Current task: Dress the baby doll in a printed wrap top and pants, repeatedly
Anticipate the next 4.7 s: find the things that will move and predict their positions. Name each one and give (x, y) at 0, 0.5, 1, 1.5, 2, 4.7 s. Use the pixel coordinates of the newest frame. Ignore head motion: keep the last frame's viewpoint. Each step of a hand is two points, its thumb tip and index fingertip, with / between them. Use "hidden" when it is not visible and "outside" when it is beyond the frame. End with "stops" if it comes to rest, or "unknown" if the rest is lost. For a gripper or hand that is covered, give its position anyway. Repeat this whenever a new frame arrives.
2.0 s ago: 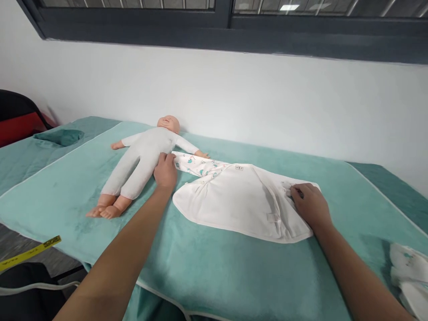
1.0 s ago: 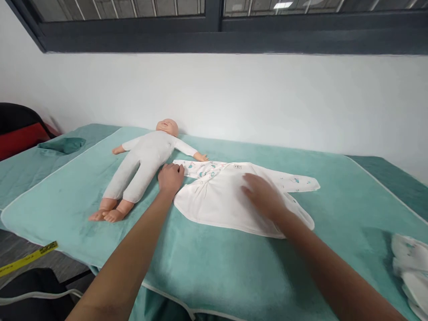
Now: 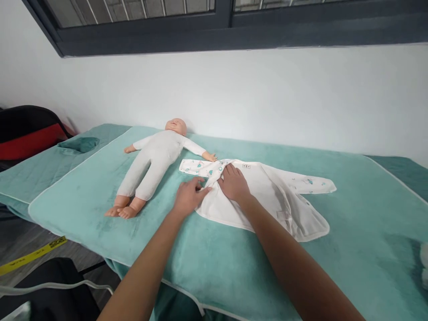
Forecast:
baby doll with white cloth body: (159, 151) (159, 151) (159, 151) (159, 151) (159, 151) (195, 155)
left hand: (208, 188)/(205, 184) (200, 190)/(198, 186) (195, 194)/(191, 187) (195, 193)/(192, 189) (196, 195)/(195, 190) (179, 148)/(189, 153)
right hand: (219, 178)/(222, 167) (214, 194)/(215, 180) (223, 202)/(224, 188) (256, 191)/(264, 180) (246, 178)/(253, 169) unknown

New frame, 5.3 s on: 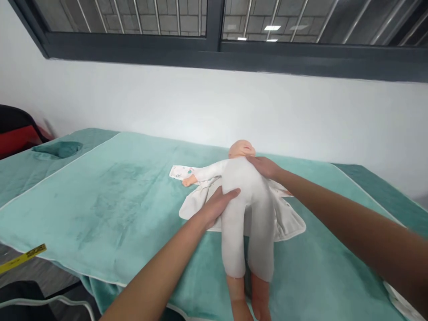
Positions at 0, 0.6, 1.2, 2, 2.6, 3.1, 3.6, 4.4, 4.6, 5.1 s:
baby doll with white cloth body: (245, 185) (243, 193) (254, 196) (255, 205) (256, 194) (255, 194) (254, 191) (244, 190) (241, 190) (239, 191)
white printed wrap top: (244, 207) (220, 210) (225, 206) (222, 207) (219, 204) (216, 203) (215, 203) (207, 200) (204, 198) (222, 177)
left hand: (238, 190)/(241, 185) (215, 192)/(220, 192) (200, 181)/(200, 181) (207, 184)/(205, 185) (203, 181)/(202, 183) (203, 184)/(202, 178) (203, 182)/(203, 186) (218, 172)/(216, 176) (214, 179)/(211, 180) (242, 188)/(244, 185)

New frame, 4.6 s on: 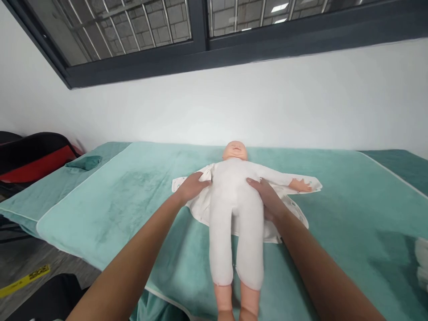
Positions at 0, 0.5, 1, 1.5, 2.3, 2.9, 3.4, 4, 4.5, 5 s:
baby doll with white cloth body: (235, 191) (233, 191) (230, 194) (227, 190) (228, 193) (228, 192) (229, 192) (233, 190) (225, 185) (220, 183)
white printed wrap top: (203, 200) (216, 179) (217, 191) (217, 190) (215, 191) (215, 191) (215, 191) (219, 185) (259, 205) (261, 203)
left hand: (211, 180)/(208, 182) (233, 189)/(238, 185) (181, 192)/(179, 180) (179, 180)/(175, 169) (195, 225)/(199, 212) (198, 223)/(202, 218) (194, 225)/(199, 225) (270, 186)/(275, 183) (255, 167)/(260, 162) (245, 173)/(251, 169)
right hand: (246, 179)/(245, 177) (243, 182)/(242, 180) (243, 181)/(242, 180) (242, 185)/(243, 180) (243, 184)/(242, 180) (243, 183)/(243, 181) (249, 183)/(247, 187) (298, 185)/(293, 182) (295, 177)/(293, 180) (307, 172)/(310, 181)

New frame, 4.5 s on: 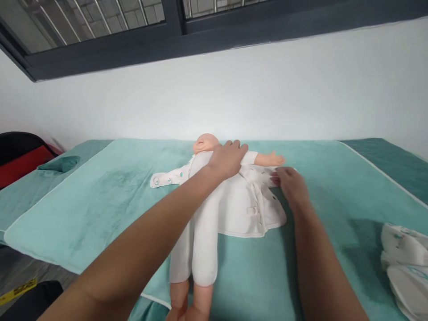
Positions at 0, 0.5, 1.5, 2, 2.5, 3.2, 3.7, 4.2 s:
baby doll with white cloth body: (203, 183) (199, 181) (206, 194) (203, 198) (208, 186) stops
white printed wrap top: (239, 201) (239, 199) (207, 190) (185, 201) (180, 188) (188, 196) stops
white printed baby pants: (407, 267) (407, 267) (407, 267) (407, 267) (407, 267) outside (244, 286) outside
left hand: (236, 162)/(241, 156) (226, 168)/(233, 164) (207, 170)/(209, 166) (181, 200)/(186, 191) (190, 190)/(191, 178) (185, 193)/(189, 190) (184, 221)/(187, 215) (202, 279)/(233, 251)
right hand: (276, 171)/(274, 173) (285, 165)/(288, 175) (243, 205)/(226, 191) (233, 193)/(236, 191) (231, 186)/(233, 175) (386, 277)/(419, 263) (265, 257)/(258, 229) (285, 302)/(269, 282)

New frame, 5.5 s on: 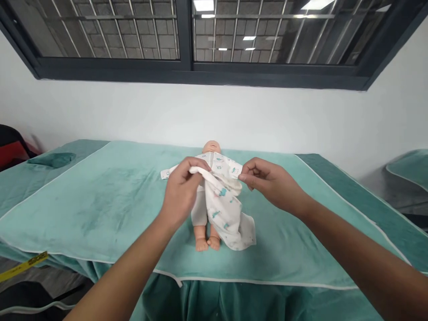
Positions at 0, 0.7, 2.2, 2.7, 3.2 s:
white printed baby pants: (225, 207) (202, 204) (205, 221) (200, 221) (196, 217)
left hand: (206, 174)/(208, 174) (181, 157)/(179, 155) (211, 157)/(217, 170) (208, 174)/(213, 167) (201, 176)/(208, 169)
right hand: (239, 177)/(242, 181) (223, 154)/(218, 152) (221, 217)/(216, 214) (208, 192)/(200, 192) (206, 189)/(199, 191)

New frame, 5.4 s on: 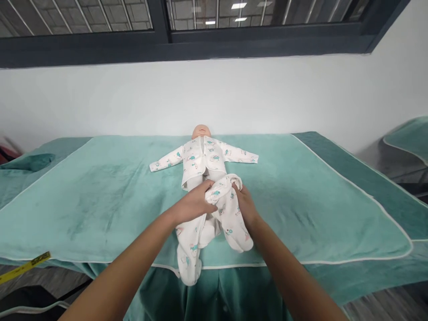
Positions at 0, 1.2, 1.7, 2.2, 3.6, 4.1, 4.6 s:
white printed baby pants: (213, 218) (197, 209) (195, 203) (201, 207) (208, 233) (208, 228) (204, 216)
left hand: (217, 206)/(219, 193) (199, 168)/(196, 168) (195, 172)/(200, 170) (201, 185)/(205, 183) (190, 230)/(192, 229) (192, 236)/(192, 228) (182, 209)/(180, 207)
right hand: (231, 184)/(225, 182) (192, 181)/(193, 171) (192, 168)/(192, 168) (198, 174)/(193, 170) (201, 210)/(206, 207) (202, 207)/(206, 204) (205, 196)/(206, 193)

